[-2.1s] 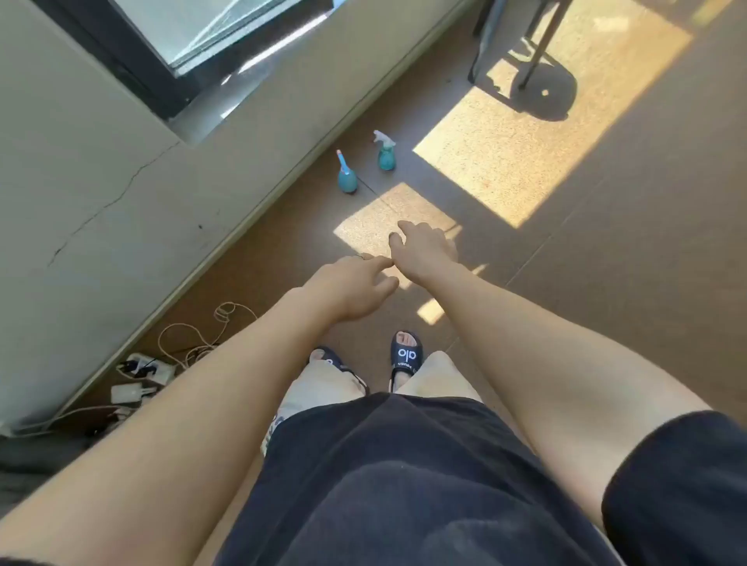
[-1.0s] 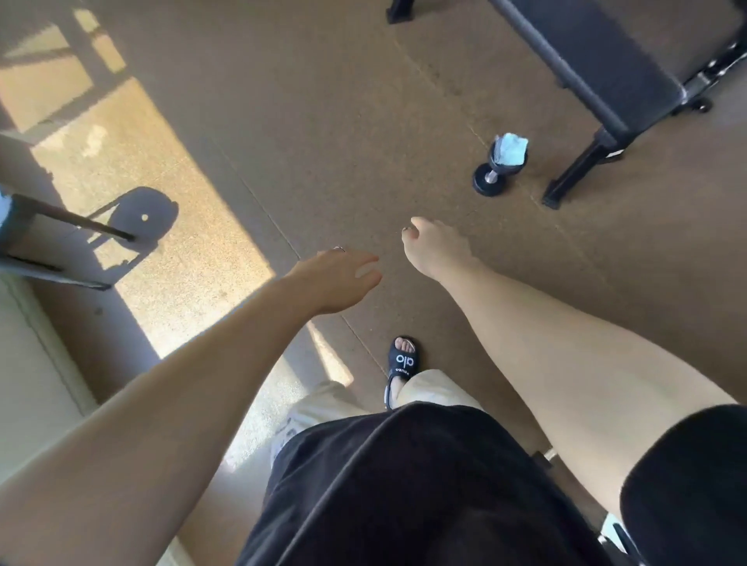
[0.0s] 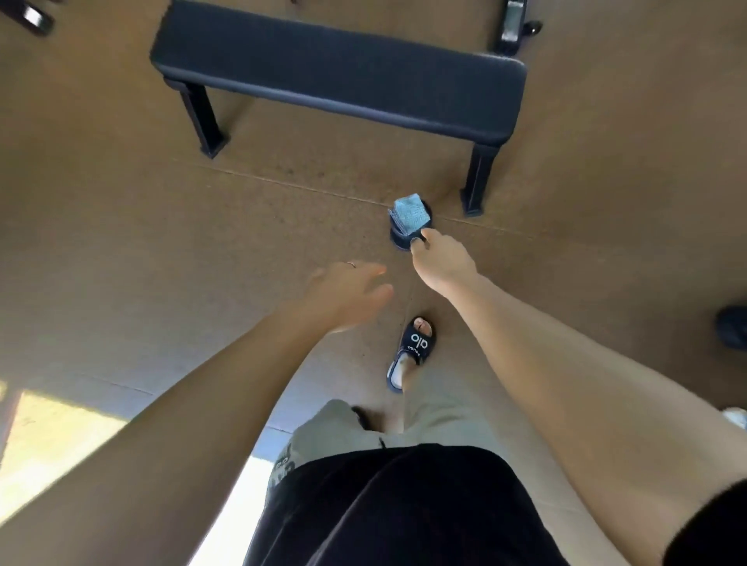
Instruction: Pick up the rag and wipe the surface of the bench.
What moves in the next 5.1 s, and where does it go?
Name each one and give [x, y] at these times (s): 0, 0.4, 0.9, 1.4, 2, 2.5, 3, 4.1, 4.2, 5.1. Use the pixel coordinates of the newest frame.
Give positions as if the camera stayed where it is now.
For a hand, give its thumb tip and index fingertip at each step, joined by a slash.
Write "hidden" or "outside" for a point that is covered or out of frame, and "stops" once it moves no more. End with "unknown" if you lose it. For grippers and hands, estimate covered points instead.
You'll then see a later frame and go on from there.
green mesh rag: [410, 215] [410, 215] [410, 215] [404, 212] [437, 155] [442, 101] [445, 95] [453, 93] [456, 76] [444, 88]
left hand: [387, 283]/[381, 264] [411, 174]/[408, 166] [408, 154]/[409, 152] [423, 174]/[425, 168] [431, 110]/[434, 107] [425, 96]/[427, 91] [423, 95]/[427, 89] [423, 95]/[427, 90] [423, 95]/[427, 90] [420, 95]/[421, 93]
right hand: [420, 237]/[424, 231] [442, 167]/[445, 170] [420, 173]/[429, 170] [408, 203]/[425, 196] [434, 152]/[439, 155] [427, 113]/[435, 103] [436, 97]/[441, 84] [446, 100]/[441, 86] [447, 83]/[443, 69] [433, 92]/[429, 83]

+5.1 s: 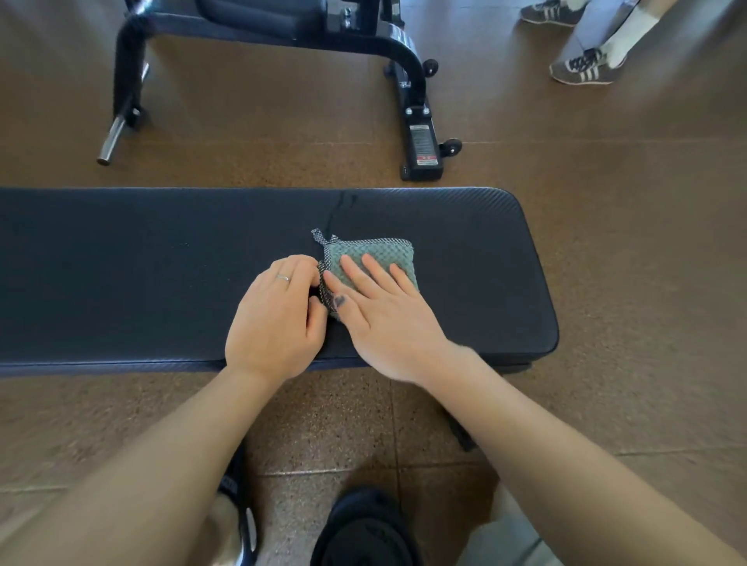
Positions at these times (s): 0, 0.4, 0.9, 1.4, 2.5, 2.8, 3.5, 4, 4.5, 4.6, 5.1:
green mesh rag: [368, 275] [359, 208] [354, 252] [412, 254] [398, 189] [441, 197] [467, 214] [466, 212] [476, 207] [482, 206] [501, 236]
right hand: [343, 292]/[327, 265] [347, 216]/[337, 190] [330, 273]/[317, 243] [393, 267]/[383, 236] [363, 190]/[373, 190] [436, 183]/[434, 178] [444, 225]/[451, 195] [444, 223]/[448, 193] [456, 219]/[459, 191] [461, 216]/[465, 189] [492, 241]/[506, 213]

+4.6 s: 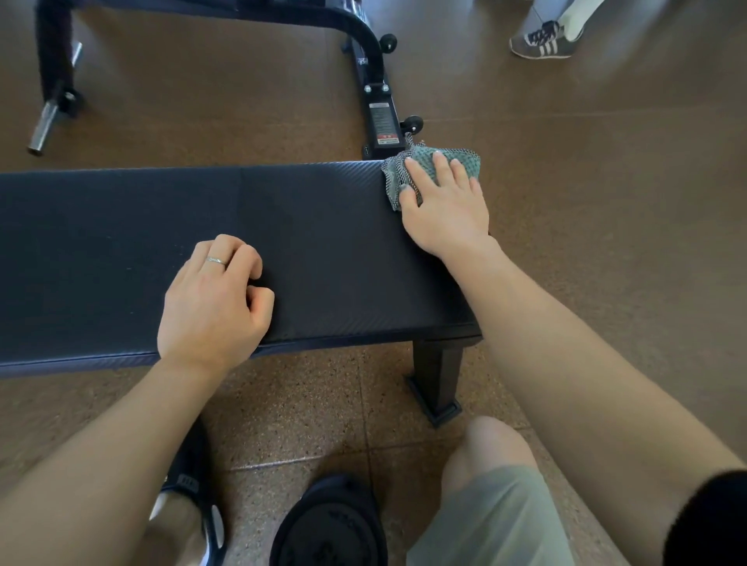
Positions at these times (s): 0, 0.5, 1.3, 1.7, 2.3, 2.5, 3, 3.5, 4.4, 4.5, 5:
green mesh rag: [430, 176] [450, 207] [452, 197] [468, 259] [351, 325] [363, 318] [276, 328] [294, 327] [346, 252] [322, 258] [248, 255]
left hand: [252, 282]/[251, 279] [251, 282]/[251, 281] [254, 282]/[249, 278] [252, 283]/[250, 280] [250, 280]/[249, 278] [201, 283]/[208, 273] [190, 289]/[206, 279] [190, 285]/[207, 278] [136, 294]/[152, 273] [140, 294]/[158, 271] [135, 296]/[158, 269]
right hand: [408, 187]/[413, 160] [439, 211]/[454, 183] [440, 200]/[454, 173] [458, 264]/[471, 229] [305, 325]/[358, 300] [336, 314]/[387, 295] [242, 336]/[296, 311] [256, 331]/[304, 306] [324, 264]/[337, 226] [296, 271]/[312, 232] [226, 273]/[236, 231]

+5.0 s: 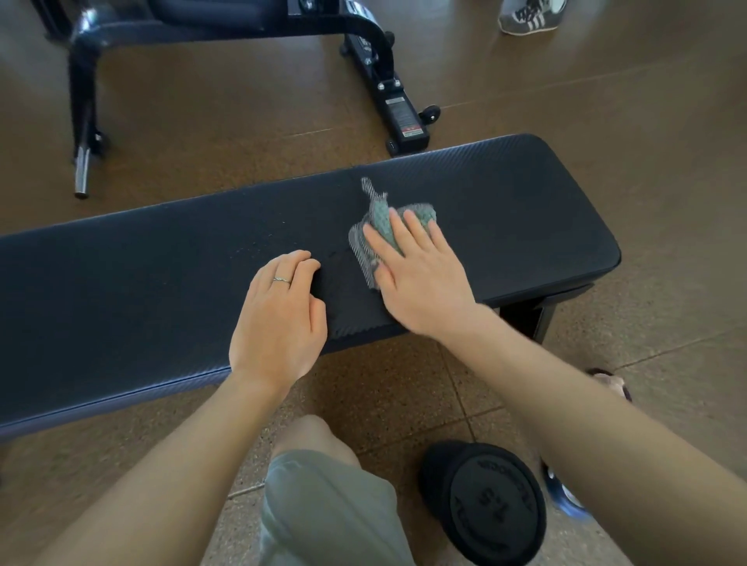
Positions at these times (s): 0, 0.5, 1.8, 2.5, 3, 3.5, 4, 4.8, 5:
green mesh rag: [391, 243] [370, 235] [364, 175] [418, 161] [324, 181] [362, 248] [363, 288] [427, 289] [362, 297]
left hand: [308, 292]/[309, 269] [310, 291]/[311, 269] [306, 291]/[308, 286] [306, 292]/[306, 289] [307, 294]/[305, 290] [308, 293]/[306, 288] [308, 293]/[307, 282] [297, 293]/[307, 290] [292, 287]/[303, 280]
right hand: [380, 261]/[372, 224] [359, 252]/[351, 217] [360, 184]/[354, 165] [409, 163]/[406, 148] [321, 181]/[314, 168] [353, 274]/[347, 238] [346, 317]/[344, 277] [445, 317]/[415, 286] [382, 330]/[346, 301]

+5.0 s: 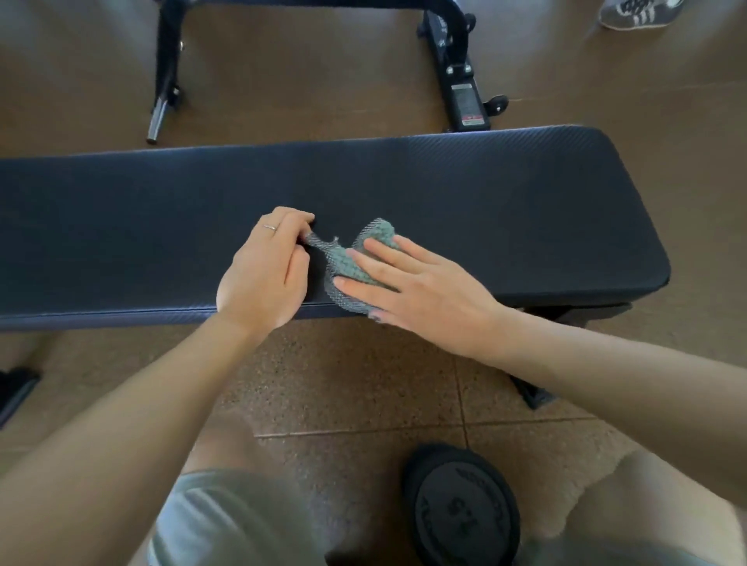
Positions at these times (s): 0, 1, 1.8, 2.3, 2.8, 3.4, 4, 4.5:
green mesh rag: [363, 268] [288, 266] [271, 221] [259, 234] [262, 195] [227, 154] [210, 152] [316, 147]
left hand: [293, 244]/[307, 240] [186, 253]/[205, 236] [196, 259]/[206, 234] [193, 254]/[207, 233] [189, 254]/[207, 235] [191, 260]/[204, 237] stops
right hand: [377, 306]/[345, 269] [289, 302]/[281, 259] [255, 238]/[263, 199] [241, 257]/[245, 215] [249, 218]/[248, 183] [223, 156]/[221, 137] [191, 149]/[206, 143] [293, 163]/[313, 147]

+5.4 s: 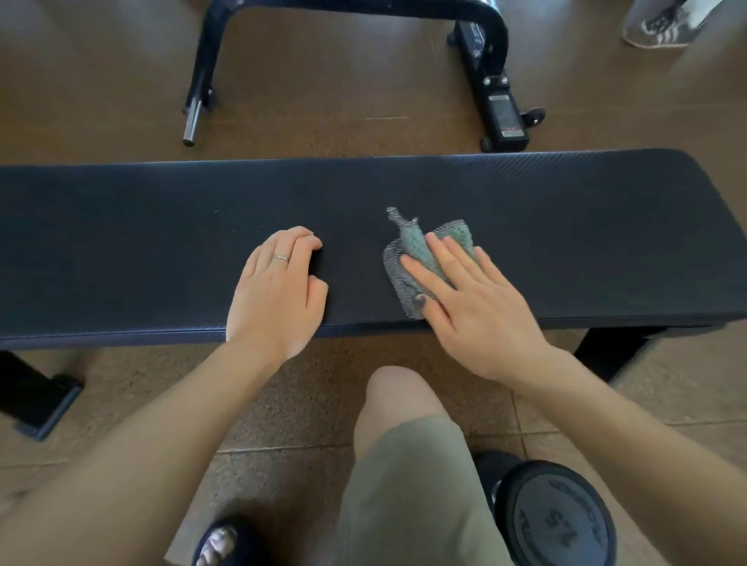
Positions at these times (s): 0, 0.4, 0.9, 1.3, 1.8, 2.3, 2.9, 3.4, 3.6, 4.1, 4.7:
green mesh rag: [428, 265] [343, 282] [319, 283] [363, 287] [278, 283] [255, 238] [265, 234] [254, 216] [240, 178] [384, 160] [411, 161]
left hand: [308, 273]/[313, 251] [295, 266]/[310, 249] [217, 262]/[222, 247] [215, 261]/[222, 245] [211, 262]/[220, 246] [210, 261]/[218, 242] [209, 262]/[215, 252] stops
right hand: [426, 295]/[409, 254] [322, 324]/[317, 277] [328, 327]/[299, 285] [371, 327]/[345, 286] [287, 320]/[269, 280] [249, 263]/[234, 226] [261, 262]/[248, 229] [247, 240]/[237, 209] [237, 191]/[225, 168] [370, 156]/[383, 156] [389, 170]/[397, 147]

